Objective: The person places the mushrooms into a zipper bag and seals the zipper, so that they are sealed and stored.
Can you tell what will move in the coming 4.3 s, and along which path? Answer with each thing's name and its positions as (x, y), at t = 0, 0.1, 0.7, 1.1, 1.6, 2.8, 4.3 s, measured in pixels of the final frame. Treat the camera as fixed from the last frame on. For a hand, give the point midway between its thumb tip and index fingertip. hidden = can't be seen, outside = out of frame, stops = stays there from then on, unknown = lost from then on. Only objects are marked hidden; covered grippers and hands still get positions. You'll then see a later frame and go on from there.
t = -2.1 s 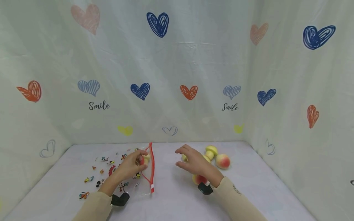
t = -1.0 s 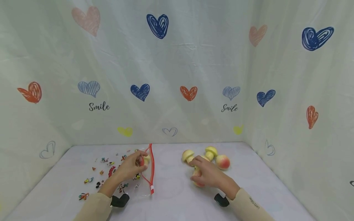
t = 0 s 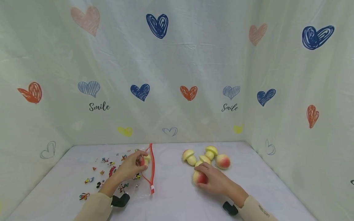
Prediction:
red and yellow peach: (200, 178) (200, 178) (200, 178) (199, 179) (198, 178) (187, 173) (174, 168)
right hand: (195, 179) (195, 179) (195, 180) (195, 180) (194, 180) (183, 175) (168, 170)

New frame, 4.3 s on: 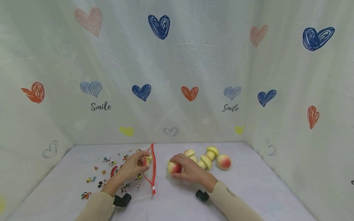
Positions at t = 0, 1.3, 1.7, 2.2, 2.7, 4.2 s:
red and yellow peach: (175, 168) (160, 161) (158, 160) (156, 159) (155, 159) (152, 158)
right hand: (169, 170) (155, 163) (154, 162) (151, 162) (151, 162) (150, 158)

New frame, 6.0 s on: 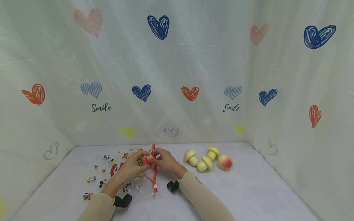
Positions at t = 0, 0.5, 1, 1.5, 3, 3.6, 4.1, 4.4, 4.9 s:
right hand: (149, 160) (148, 161) (149, 161) (155, 160) (185, 162) (195, 161) (199, 162) stops

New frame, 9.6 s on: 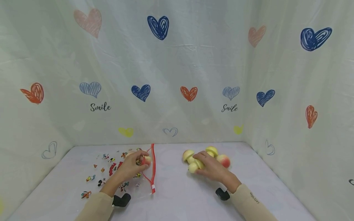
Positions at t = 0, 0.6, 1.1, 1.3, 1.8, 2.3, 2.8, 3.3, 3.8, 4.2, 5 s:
pale yellow toy mushroom: (196, 166) (193, 165) (186, 167) (183, 167) (177, 166) (173, 164) (166, 162) (161, 161) (158, 160) stops
right hand: (193, 167) (190, 167) (182, 168) (179, 168) (173, 167) (169, 164) (162, 162) (157, 161) (155, 160) stops

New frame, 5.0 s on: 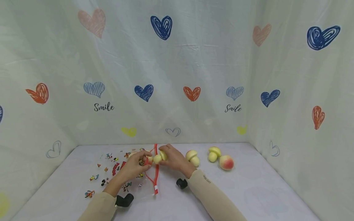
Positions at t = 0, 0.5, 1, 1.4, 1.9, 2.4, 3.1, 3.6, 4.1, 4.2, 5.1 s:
pale yellow toy mushroom: (160, 158) (157, 157) (156, 157) (156, 158) (155, 157) (154, 157) (153, 158) (152, 157) (151, 158) (151, 158) hidden
right hand: (156, 157) (154, 158) (153, 158) (152, 159) (153, 158) (153, 159) (153, 160) (153, 161) (152, 159) (152, 159) (148, 162)

